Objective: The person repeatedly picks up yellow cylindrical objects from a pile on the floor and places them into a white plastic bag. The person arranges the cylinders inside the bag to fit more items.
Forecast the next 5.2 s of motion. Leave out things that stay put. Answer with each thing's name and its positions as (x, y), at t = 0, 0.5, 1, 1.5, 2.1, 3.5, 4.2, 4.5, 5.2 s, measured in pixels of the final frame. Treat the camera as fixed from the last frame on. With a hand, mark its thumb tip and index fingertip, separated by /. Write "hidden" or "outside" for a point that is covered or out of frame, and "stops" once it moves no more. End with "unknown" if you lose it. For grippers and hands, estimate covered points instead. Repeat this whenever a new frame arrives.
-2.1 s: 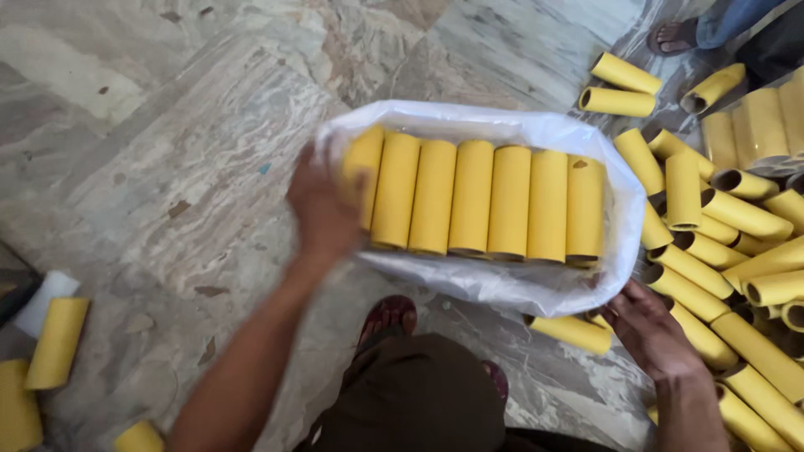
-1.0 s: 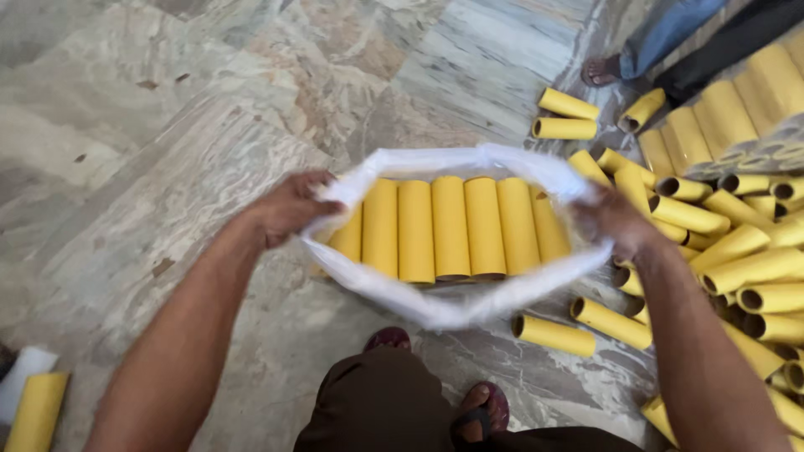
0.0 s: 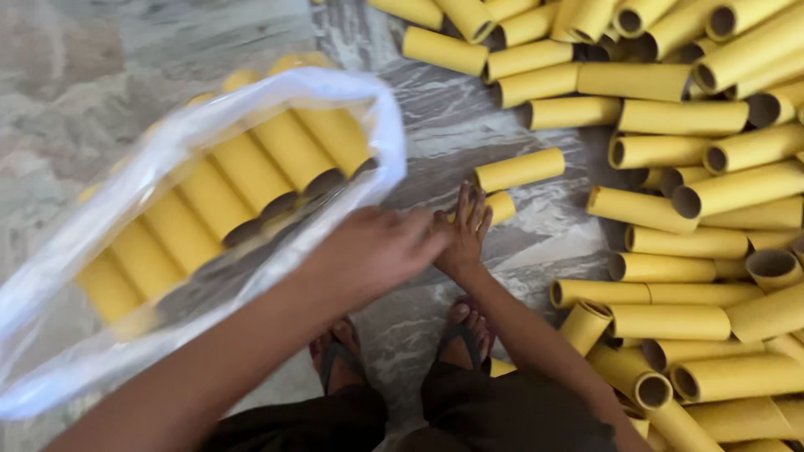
bunch of yellow cardboard tubes: (495, 210) (686, 232) (795, 237) (762, 248) (801, 257) (647, 257) (669, 224) (631, 131) (558, 202)
bunch of yellow cardboard tubes: (520, 169) (520, 169) (595, 184) (562, 85) (622, 154) (477, 185) (482, 184) (479, 189) (481, 226)
left hand: (394, 251)/(403, 238) (554, 209)/(609, 183) (560, 176)/(567, 158) (554, 92)/(530, 80) (586, 145)/(588, 139) (493, 188)/(497, 176) (494, 188)/(497, 177) (489, 195)/(491, 189) (488, 242)/(494, 240)
right hand: (432, 245)/(441, 208) (717, 246)/(724, 228) (802, 245)/outside (792, 254)/outside outside (697, 289)/(706, 261) (715, 242)/(719, 231) (671, 141)/(676, 122) (590, 217)/(578, 204)

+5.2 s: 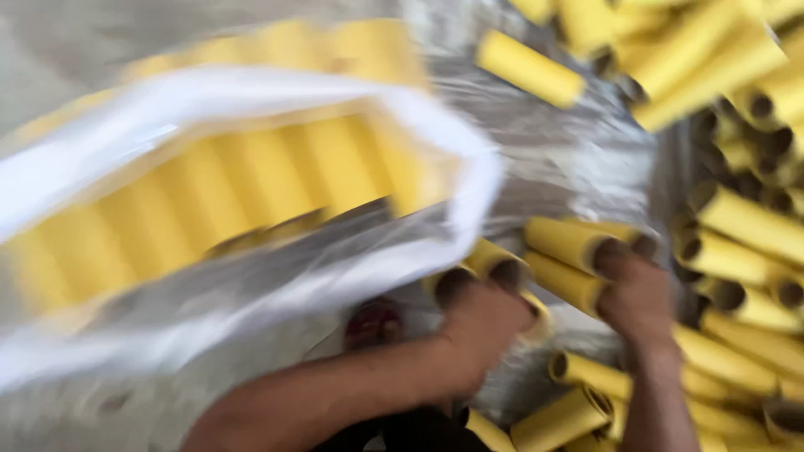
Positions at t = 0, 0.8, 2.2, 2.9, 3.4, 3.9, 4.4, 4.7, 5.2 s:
white plastic bag: (239, 207) (239, 207) (143, 146) (93, 190) (131, 126) (85, 97) (80, 128) (114, 138) (371, 157)
bunch of yellow cardboard tubes: (580, 260) (110, 63) outside outside (83, 29) (120, 34) (111, 62) (249, 64) (162, 52)
bunch of yellow cardboard tubes: (490, 286) (51, 114) outside outside outside stops
left hand: (497, 322)/(504, 319) (132, 225)/(120, 194) outside outside (256, 155)/outside (234, 153)/(216, 11) (164, 177)/(137, 74) (374, 85)/(361, 36) (344, 138)/(324, 35)
right hand: (613, 288)/(602, 267) (225, 185)/(195, 140) (23, 276)/outside outside (306, 4)/outside outside outside outside (405, 134)/(426, 55)

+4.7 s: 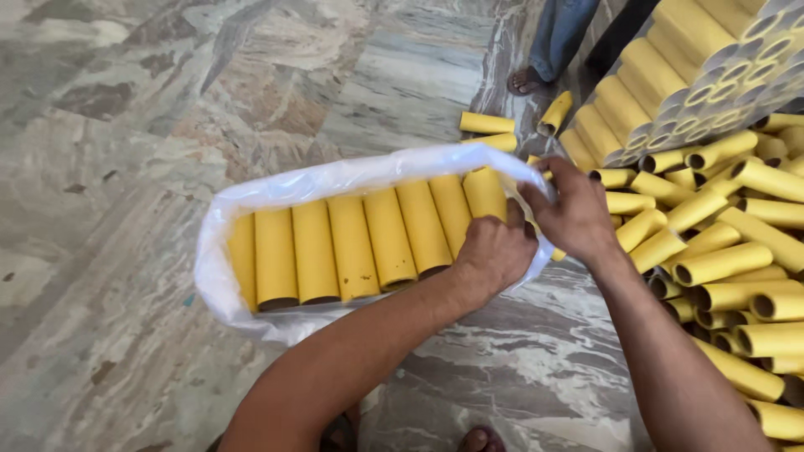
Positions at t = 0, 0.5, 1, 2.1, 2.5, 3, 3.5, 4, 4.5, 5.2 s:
white plastic bag: (373, 239) (522, 269) (522, 269) (522, 269) (522, 269) (522, 269) (522, 269) (522, 269) (522, 269) (354, 207)
bunch of yellow cardboard tubes: (459, 216) (430, 204) hidden hidden hidden hidden hidden hidden hidden hidden
bunch of yellow cardboard tubes: hidden (776, 330) (773, 374) outside outside outside outside (688, 377) (368, 180) (269, 190)
bunch of yellow cardboard tubes: hidden hidden hidden outside outside (660, 426) (569, 351) (547, 351) (270, 206) (269, 204)
left hand: (521, 236)/(517, 213) (498, 261)/(496, 210) (624, 266)/(602, 225) outside outside/(633, 448) (616, 398)/(631, 390) (570, 361)/(571, 359) (537, 374)/(553, 363) (299, 269)/(297, 233) (182, 208)/(160, 196)
right hand: (521, 186)/(529, 174) (548, 257)/(559, 225) (677, 371)/(676, 360) outside outside outside outside (623, 349)/(623, 325) (394, 262)/(380, 229) (276, 231)/(217, 187)

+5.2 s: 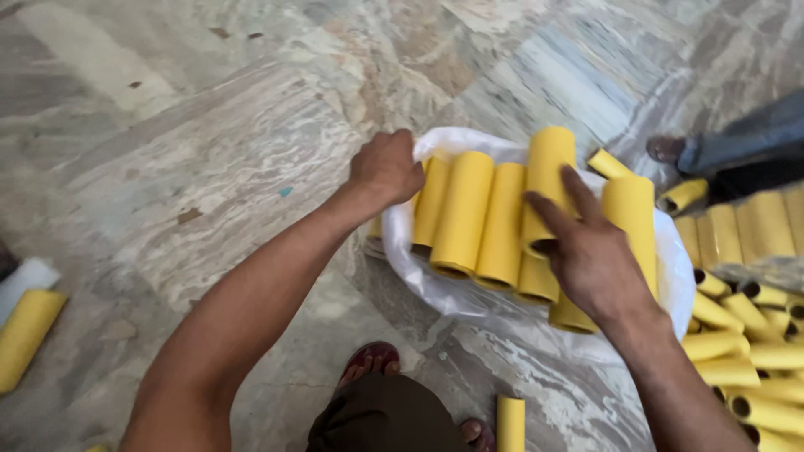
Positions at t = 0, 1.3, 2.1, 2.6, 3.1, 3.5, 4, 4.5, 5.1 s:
white plastic bag: (534, 241) (521, 224) (583, 226) (560, 239) (564, 320) stops
bunch of yellow cardboard tubes: (584, 232) (637, 249) (648, 252) (648, 252) hidden hidden hidden hidden hidden
yellow cardboard tube: (510, 424) (510, 424) (510, 424) (510, 424) (510, 424) outside outside outside outside
left hand: (428, 171)/(406, 145) (688, 311)/(706, 279) (473, 168)/(464, 167) (488, 141)/(480, 153) (550, 323)/(557, 298) outside outside outside outside
right hand: (541, 259)/(524, 195) (770, 267)/(750, 268) (754, 300)/(760, 282) (727, 252)/(704, 245) (777, 443)/outside outside outside outside outside

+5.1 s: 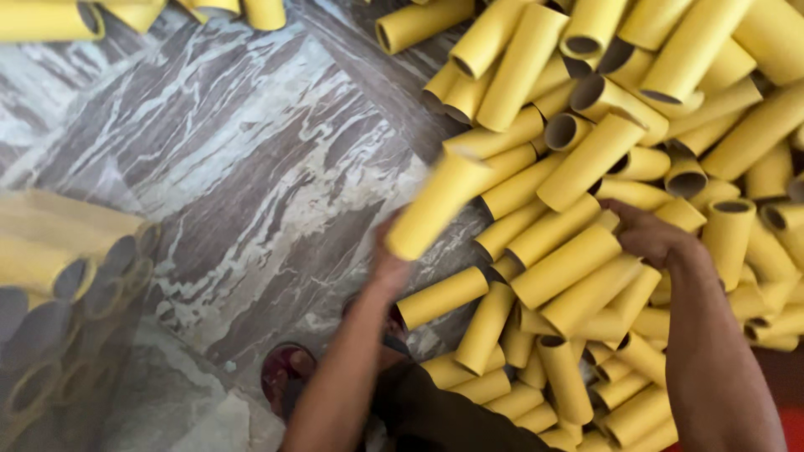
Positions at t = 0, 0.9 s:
yellow cardboard tube: (436, 207) (403, 229)
bunch of yellow cardboard tubes: (572, 270) (710, 327)
left hand: (412, 220)/(413, 207) (360, 255)/(366, 239)
right hand: (614, 249)/(597, 205) (608, 353)/(609, 327)

